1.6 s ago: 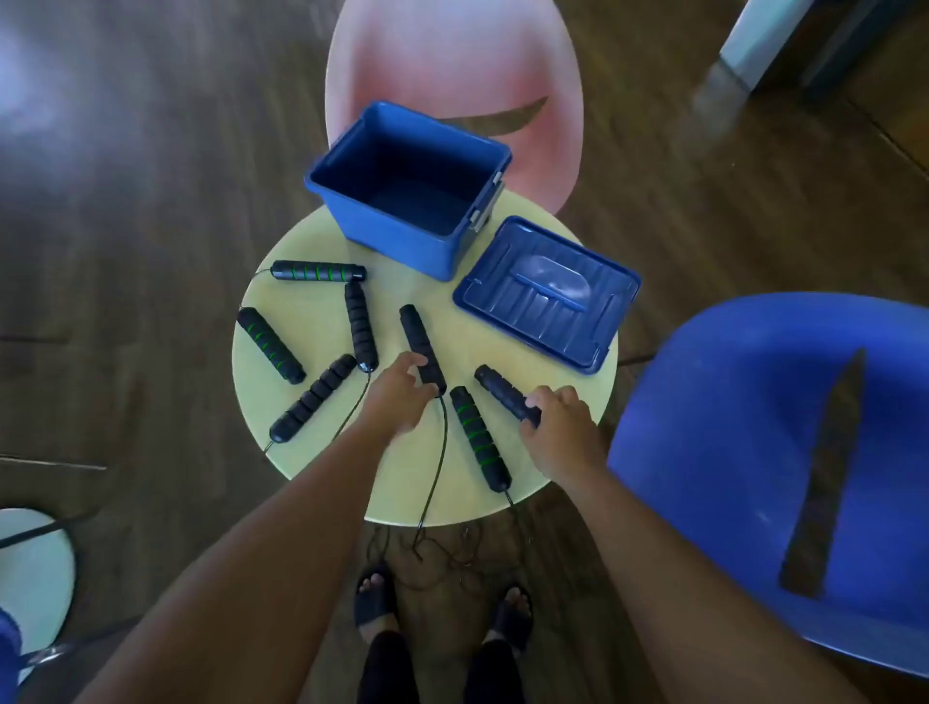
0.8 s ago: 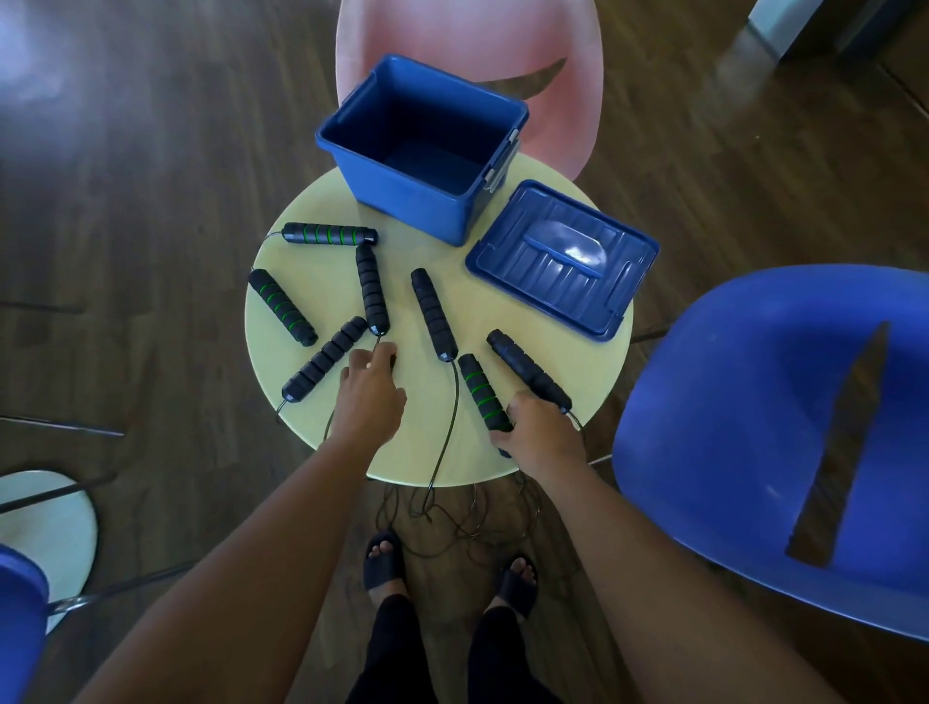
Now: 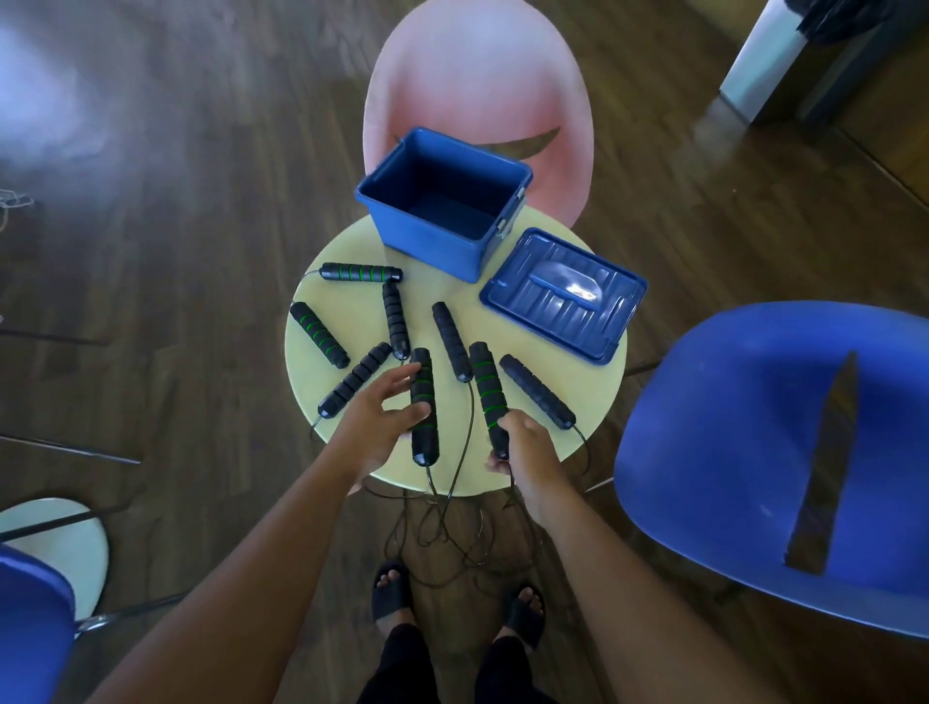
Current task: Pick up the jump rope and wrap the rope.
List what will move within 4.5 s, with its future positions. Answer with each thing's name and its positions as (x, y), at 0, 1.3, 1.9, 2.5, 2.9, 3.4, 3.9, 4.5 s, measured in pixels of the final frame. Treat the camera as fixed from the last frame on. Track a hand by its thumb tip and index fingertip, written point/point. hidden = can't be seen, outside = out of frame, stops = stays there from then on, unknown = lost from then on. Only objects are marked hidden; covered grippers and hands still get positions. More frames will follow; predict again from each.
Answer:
jump rope with green-striped black handles: (457, 406) (493, 252) outside outside hidden outside outside outside
left hand: (425, 405)/(420, 363) (456, 266)/(462, 219) (483, 46)/outside outside unknown
right hand: (504, 423)/(492, 428) (485, 275)/(491, 275) (695, 2)/outside outside outside outside outside outside

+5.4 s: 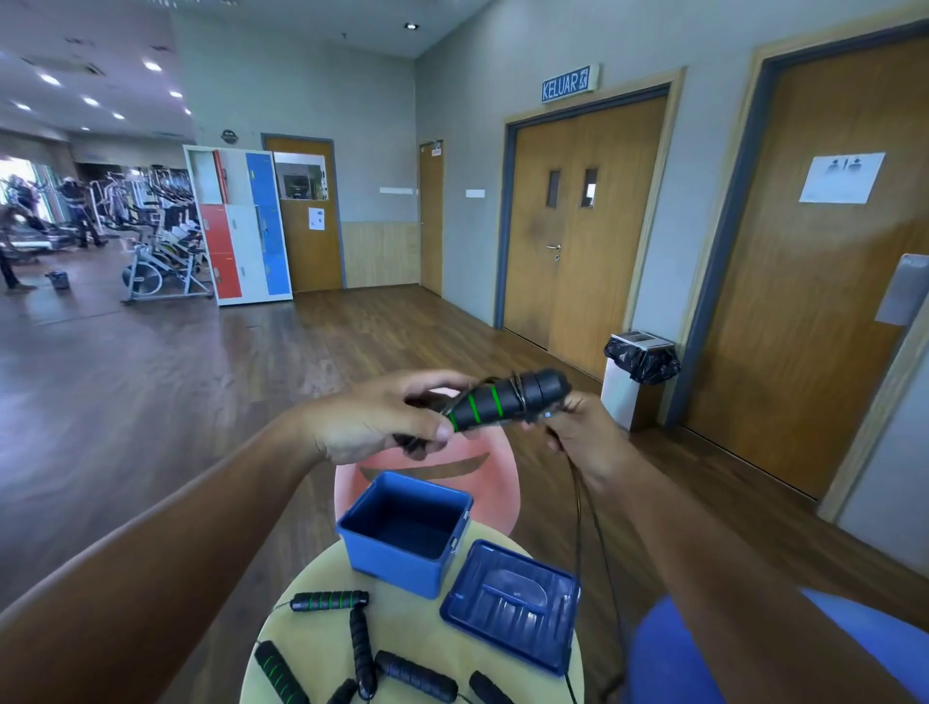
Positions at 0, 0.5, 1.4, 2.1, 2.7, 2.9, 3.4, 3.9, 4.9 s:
jump rope with green-striped black handles: (489, 405) (434, 335) (493, 388) (437, 360) (514, 406) (497, 351) (417, 347) (497, 405) (467, 398)
left hand: (452, 437)/(488, 396) (435, 373)/(401, 329) (452, 408)/(465, 380) (425, 394)/(419, 338) (478, 438)/(492, 376) (467, 388)/(469, 340) (408, 380)/(397, 324) (440, 437)/(464, 379) (448, 425)/(441, 370)
right hand: (529, 411)/(516, 415) (499, 434)/(493, 446) (524, 398)/(515, 413) (497, 421)/(503, 455) (527, 395)/(518, 416) (521, 380)/(513, 402) (487, 395)/(495, 420) (500, 338)/(500, 359) (502, 342)/(508, 369)

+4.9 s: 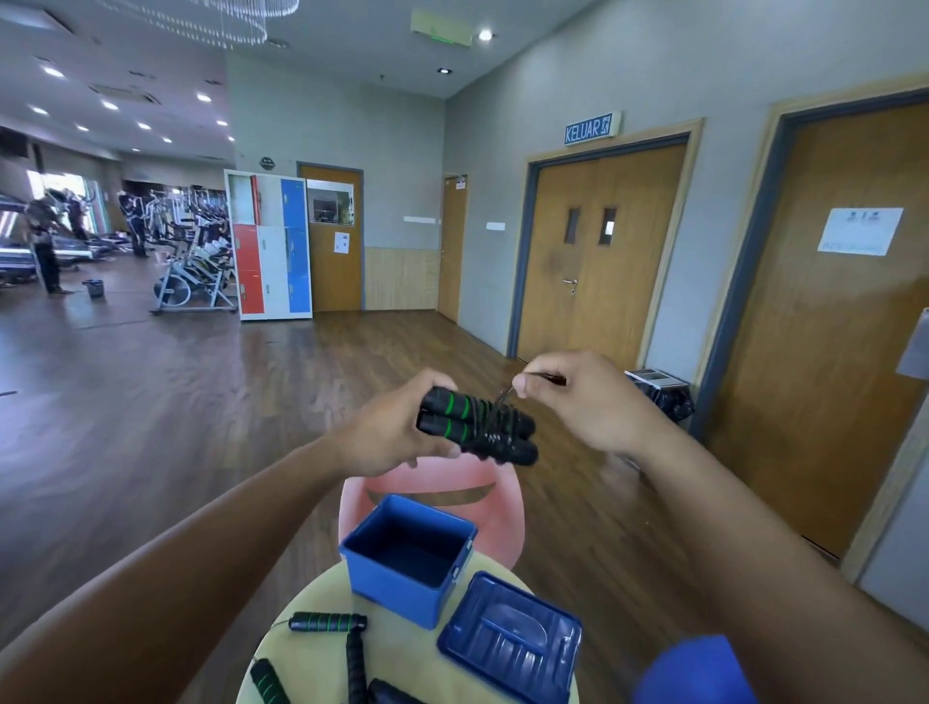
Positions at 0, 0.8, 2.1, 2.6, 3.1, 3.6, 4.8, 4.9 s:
jump rope with green-striped black handles: (478, 427) (473, 434) (450, 394) (444, 415) (453, 426) (463, 439) (469, 465) (469, 459)
left hand: (459, 451)/(454, 398) (424, 423)/(438, 414) (472, 384)/(458, 364) (458, 388)/(466, 342) (459, 393)/(481, 366) (486, 429)/(488, 397) (490, 437)/(475, 435) (493, 432)/(478, 429)
right hand: (514, 376)/(518, 402) (500, 392)/(494, 405) (467, 345)/(477, 355) (481, 368)/(471, 370) (488, 388)/(493, 417) (500, 403)/(514, 406) (500, 396)/(480, 402) (496, 410)/(485, 408)

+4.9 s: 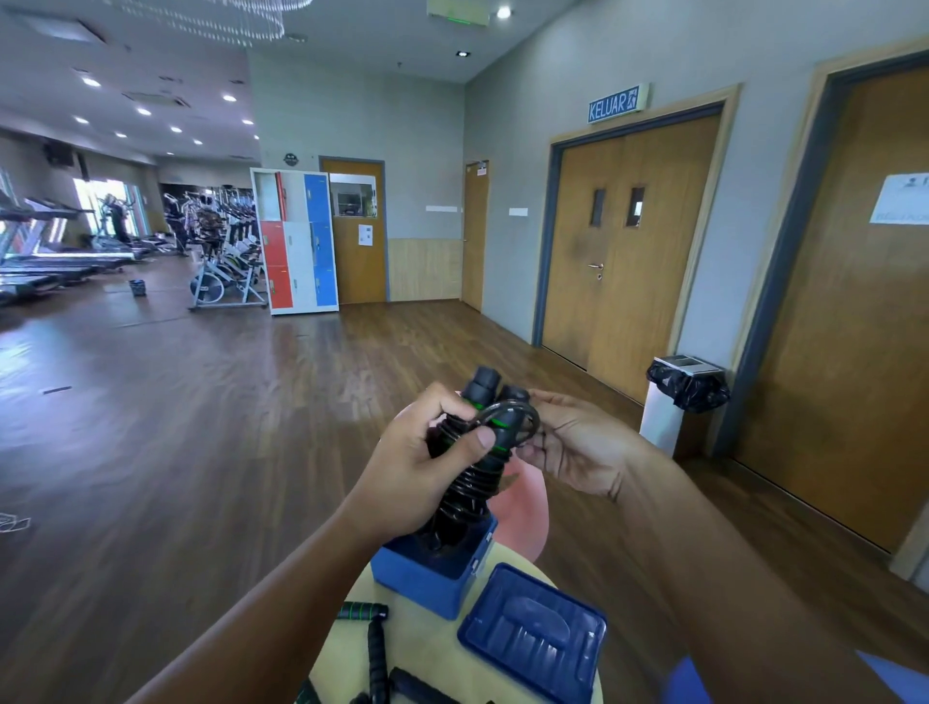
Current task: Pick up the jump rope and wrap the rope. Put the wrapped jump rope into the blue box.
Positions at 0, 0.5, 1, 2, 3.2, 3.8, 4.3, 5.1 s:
jump rope with green-striped black handles: (472, 457) (496, 409) (541, 437) (560, 520) (451, 456) (447, 498) (444, 544) (457, 563)
left hand: (494, 429)/(478, 426) (480, 354)/(472, 334) (521, 347)/(544, 377) (551, 421)/(543, 452) (407, 435)/(419, 456) (451, 494)/(445, 489) (458, 542)/(452, 547) (462, 565)/(456, 563)
right hand: (501, 404)/(492, 402) (538, 366)/(509, 379) (567, 351)/(543, 373) (581, 428)/(567, 460) (502, 459)/(483, 460) (472, 523)/(467, 530) (462, 566)/(469, 574) (463, 567)/(469, 573)

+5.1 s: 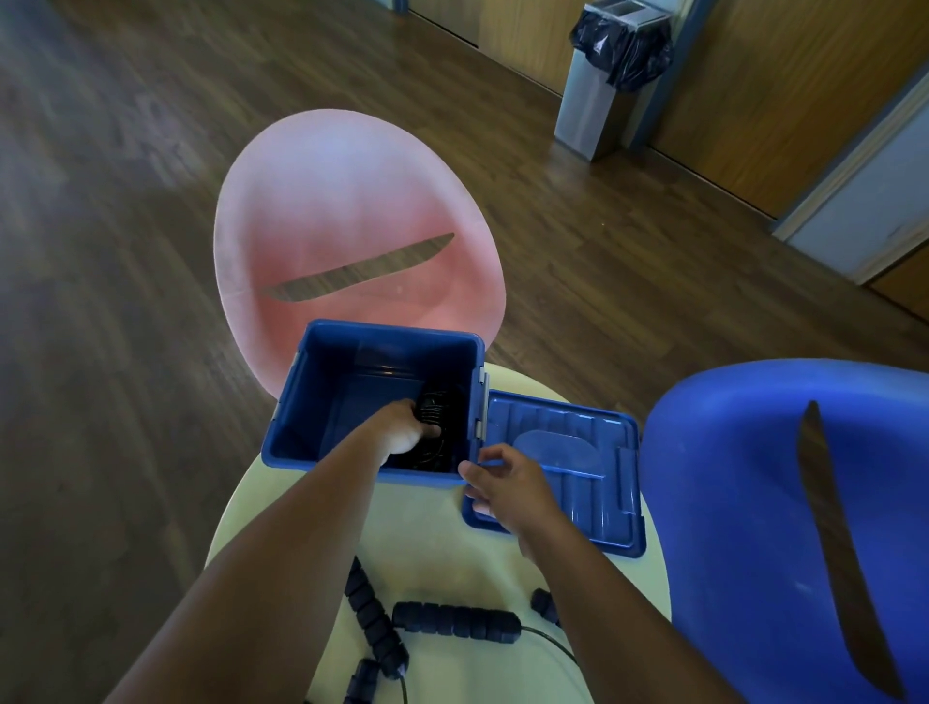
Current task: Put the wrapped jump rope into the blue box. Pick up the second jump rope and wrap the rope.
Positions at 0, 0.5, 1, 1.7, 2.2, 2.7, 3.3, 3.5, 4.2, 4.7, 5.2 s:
jump rope with blue-striped black handles: (491, 620) (491, 620) (491, 620) (491, 620) (491, 620) (533, 623) outside outside outside outside outside
left hand: (442, 429)/(426, 420) (430, 432)/(405, 431) (438, 454)/(404, 403) (433, 441)/(429, 428) (492, 636)/(470, 606) (518, 648)/(518, 654) outside outside unknown
right hand: (460, 463)/(469, 462) (457, 459)/(471, 443) (457, 462)/(470, 451) (534, 513)/(531, 520) (635, 663)/(628, 636) (638, 684)/(635, 662) outside outside unknown

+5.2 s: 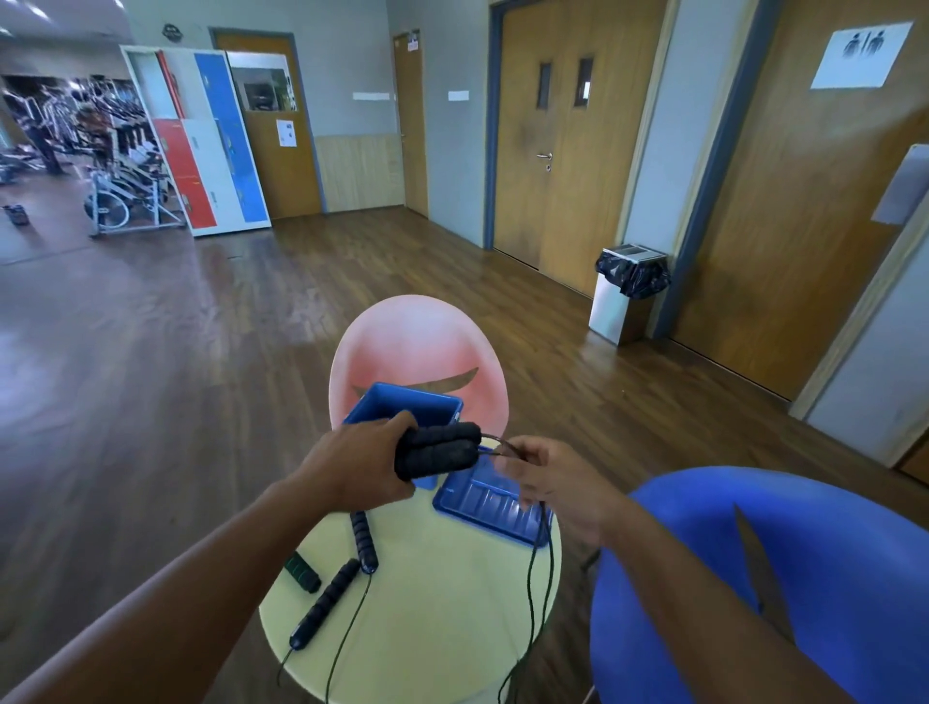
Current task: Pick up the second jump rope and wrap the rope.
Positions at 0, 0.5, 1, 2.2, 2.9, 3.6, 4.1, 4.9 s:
jump rope with blue-striped black handles: (433, 450) (462, 433) (424, 402) (467, 365) (491, 387) (479, 282) (475, 351) (462, 290)
left hand: (411, 476)/(412, 442) (486, 466)/(466, 463) (454, 382)/(463, 396) (456, 398)/(463, 370) (460, 402)/(502, 354) (466, 314)/(465, 288) (456, 365)/(459, 331) (458, 301)/(446, 287)
right hand: (492, 462)/(488, 464) (523, 397)/(521, 416) (504, 447)/(508, 460) (522, 377)/(510, 394) (507, 360)/(503, 364) (537, 342)/(514, 348) (537, 357)/(525, 365) (507, 363)/(493, 377)

